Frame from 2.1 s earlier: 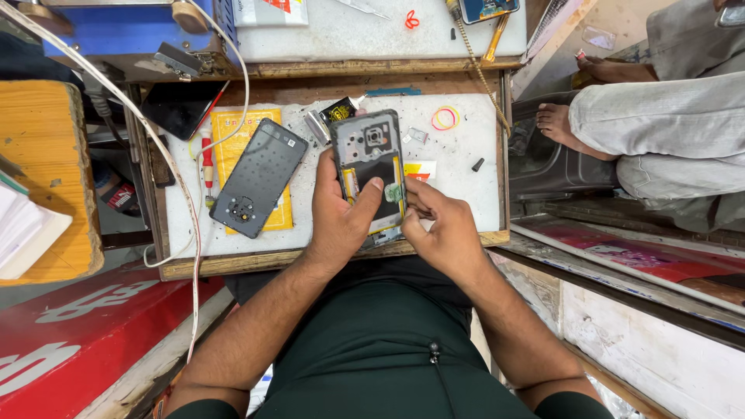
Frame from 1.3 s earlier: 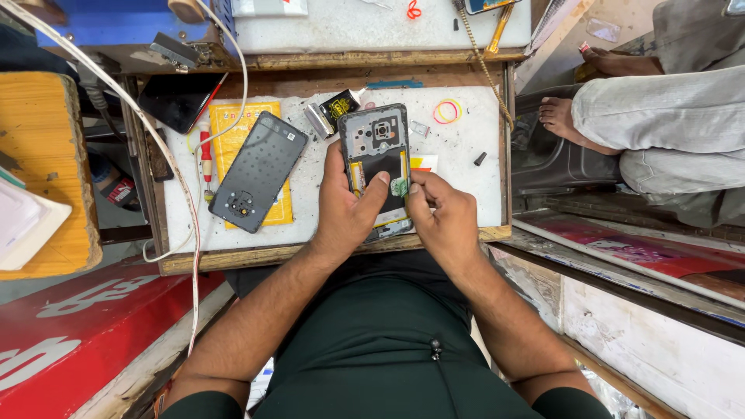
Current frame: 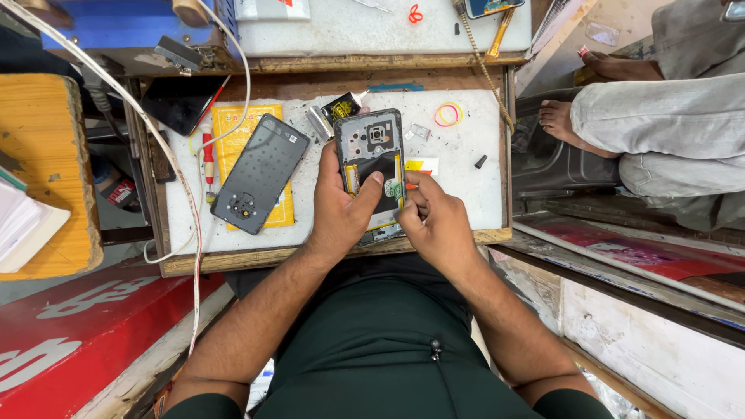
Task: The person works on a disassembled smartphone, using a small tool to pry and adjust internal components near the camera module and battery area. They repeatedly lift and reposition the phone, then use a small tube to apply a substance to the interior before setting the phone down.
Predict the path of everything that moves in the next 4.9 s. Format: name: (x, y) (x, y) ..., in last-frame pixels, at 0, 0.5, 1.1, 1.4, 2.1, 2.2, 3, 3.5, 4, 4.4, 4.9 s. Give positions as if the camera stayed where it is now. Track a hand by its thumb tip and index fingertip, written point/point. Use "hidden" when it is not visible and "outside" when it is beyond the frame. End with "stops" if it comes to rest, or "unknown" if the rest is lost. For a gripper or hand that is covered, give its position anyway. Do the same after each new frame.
left hand: (377, 174)/(364, 138) (379, 174)/(366, 136) (376, 175)/(362, 137) (379, 174)/(363, 136) (372, 166)/(359, 127) (367, 160)/(353, 122) (379, 163)/(362, 126) stops
right hand: (409, 202)/(407, 175) (408, 205)/(407, 175) (408, 211)/(409, 175) (408, 191)/(407, 172) (405, 214)/(396, 171) (409, 219)/(396, 173) (409, 189)/(407, 185) stops

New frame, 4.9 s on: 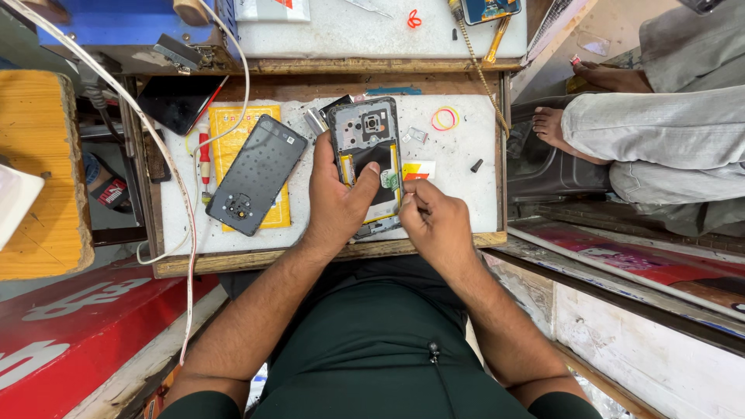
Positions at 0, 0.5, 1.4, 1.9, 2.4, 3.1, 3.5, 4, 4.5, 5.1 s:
opened smartphone with exposed battery: (368, 168) (368, 167) (349, 159) (356, 161) (358, 167) (364, 154) (354, 150) (337, 163) (377, 176) (383, 164)
left hand: (373, 168)/(356, 131) (374, 170)/(355, 132) (355, 157)/(335, 125) (362, 166)/(338, 130) (365, 174)/(340, 136) (370, 177)/(344, 143) (361, 170)/(330, 136) (342, 162)/(322, 122) (367, 174)/(367, 135) (346, 191)/(350, 171)
right hand: (407, 199)/(404, 188) (406, 201)/(402, 190) (411, 210)/(402, 197) (391, 205)/(397, 203) (396, 178)/(395, 163) (387, 171)/(393, 166) (387, 176)/(390, 176) (403, 195)/(406, 199) (389, 159)/(363, 143) (397, 153)/(366, 130)

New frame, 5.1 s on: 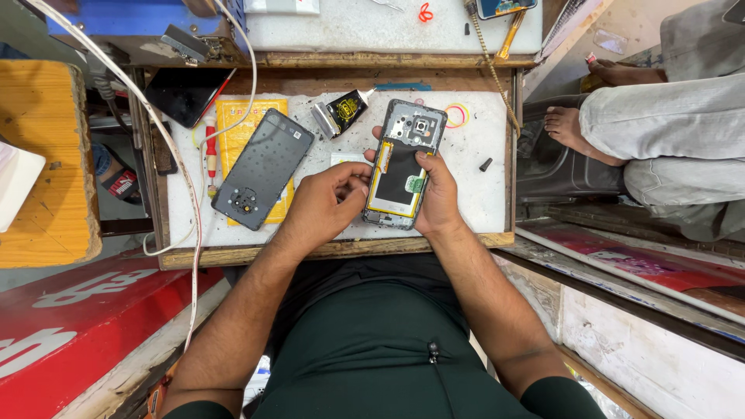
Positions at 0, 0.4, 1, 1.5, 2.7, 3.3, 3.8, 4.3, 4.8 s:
left hand: (366, 190)/(370, 170) (370, 182)/(370, 170) (368, 194)/(373, 163) (375, 177)/(376, 161) (373, 179)/(388, 176) (369, 181)/(386, 169) (373, 179)/(390, 165) (370, 178)/(387, 166) (371, 180)/(386, 170)
right hand: (419, 153)/(387, 129) (418, 154)/(391, 129) (427, 152)/(391, 131) (429, 149)/(410, 118) (424, 158)/(409, 125) (421, 153)/(408, 120) (423, 151)/(412, 118) (421, 150)/(408, 117) (420, 153)/(406, 121)

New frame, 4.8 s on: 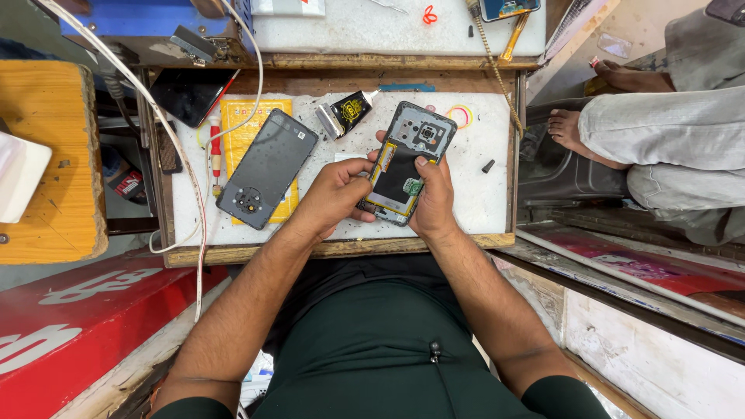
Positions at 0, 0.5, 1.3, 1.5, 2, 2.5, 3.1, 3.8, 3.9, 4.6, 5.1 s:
opened smartphone with exposed battery: (407, 164) (410, 161) (408, 156) (410, 154) (409, 157) (411, 158) (415, 183) (422, 185) (417, 188) (423, 178) (425, 179)
left hand: (371, 185)/(387, 175) (371, 184)/(390, 172) (365, 198)/(383, 159) (355, 188)/(369, 152) (363, 201)/(355, 195) (360, 200)/(353, 198) (360, 187)/(349, 185) (367, 189)/(366, 182) stops
right hand: (420, 158)/(406, 126) (421, 156)/(408, 123) (419, 150)/(407, 118) (426, 143)/(404, 116) (421, 149)/(409, 116) (423, 153)/(417, 115) (415, 197)/(424, 146) (422, 197)/(434, 144) (420, 199)/(424, 148) (427, 189)/(436, 137) (428, 191)/(450, 139)

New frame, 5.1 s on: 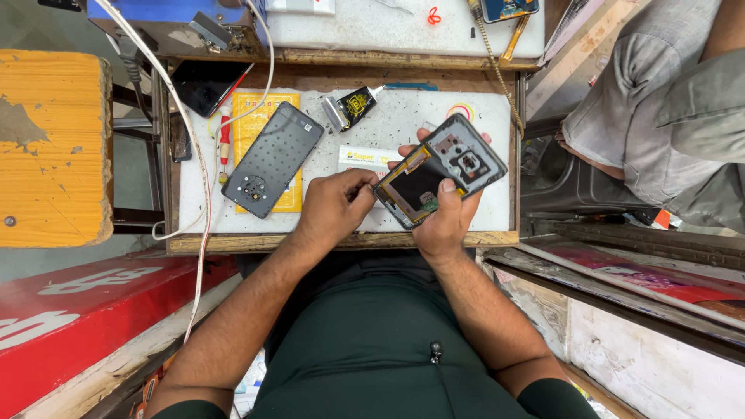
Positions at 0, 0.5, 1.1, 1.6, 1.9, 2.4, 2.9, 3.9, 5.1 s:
opened smartphone with exposed battery: (438, 172) (433, 172) (425, 177) (439, 155) (461, 151) (445, 167) (427, 172) (446, 168) (435, 174)
left hand: (372, 188)/(376, 178) (375, 188)/(376, 176) (371, 192)/(367, 185) (385, 202)/(378, 203) (395, 243)/(386, 241) (384, 187)/(384, 177) (375, 185)/(370, 182) (385, 183)/(384, 173) (381, 184)/(381, 173)
right hand: (442, 183)/(464, 132) (436, 181)/(446, 135) (424, 189)/(440, 140) (430, 163)/(474, 114) (459, 157)/(494, 108) (433, 175)/(486, 123) (415, 183)/(439, 136) (436, 177)/(484, 127) (424, 182)/(448, 138)

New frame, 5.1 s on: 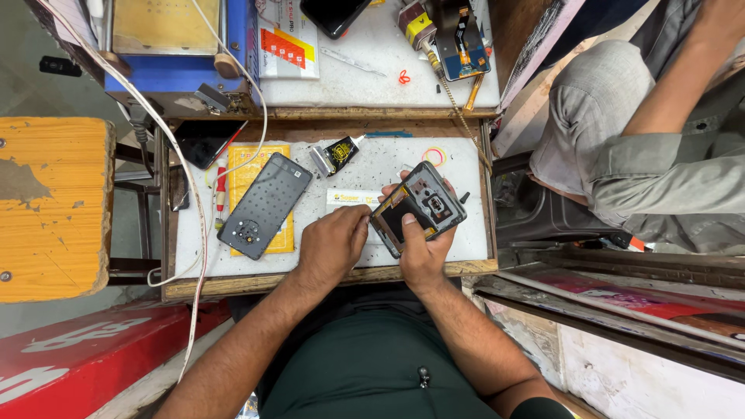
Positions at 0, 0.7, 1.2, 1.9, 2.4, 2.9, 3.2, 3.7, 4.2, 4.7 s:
opened smartphone with exposed battery: (417, 209) (412, 212) (446, 194) (427, 208) (431, 203) (399, 199) (382, 199) (387, 205) (365, 220) (365, 225)
left hand: (367, 222)/(366, 212) (376, 240)/(371, 234) (368, 255)/(357, 256) (372, 229)/(368, 225) (372, 224)/(359, 228) (374, 223)/(377, 215) (360, 226)/(362, 219) (363, 232)/(367, 223) (332, 210)/(386, 211) (346, 217)/(384, 208)
right hand: (407, 218)/(426, 176) (405, 215)/(421, 179) (446, 194)/(457, 153) (416, 216)/(443, 169) (426, 209)/(446, 161) (429, 193)/(435, 162) (475, 194)/(462, 200) (418, 197)/(417, 173) (408, 193)/(410, 157) (410, 189)/(396, 169)

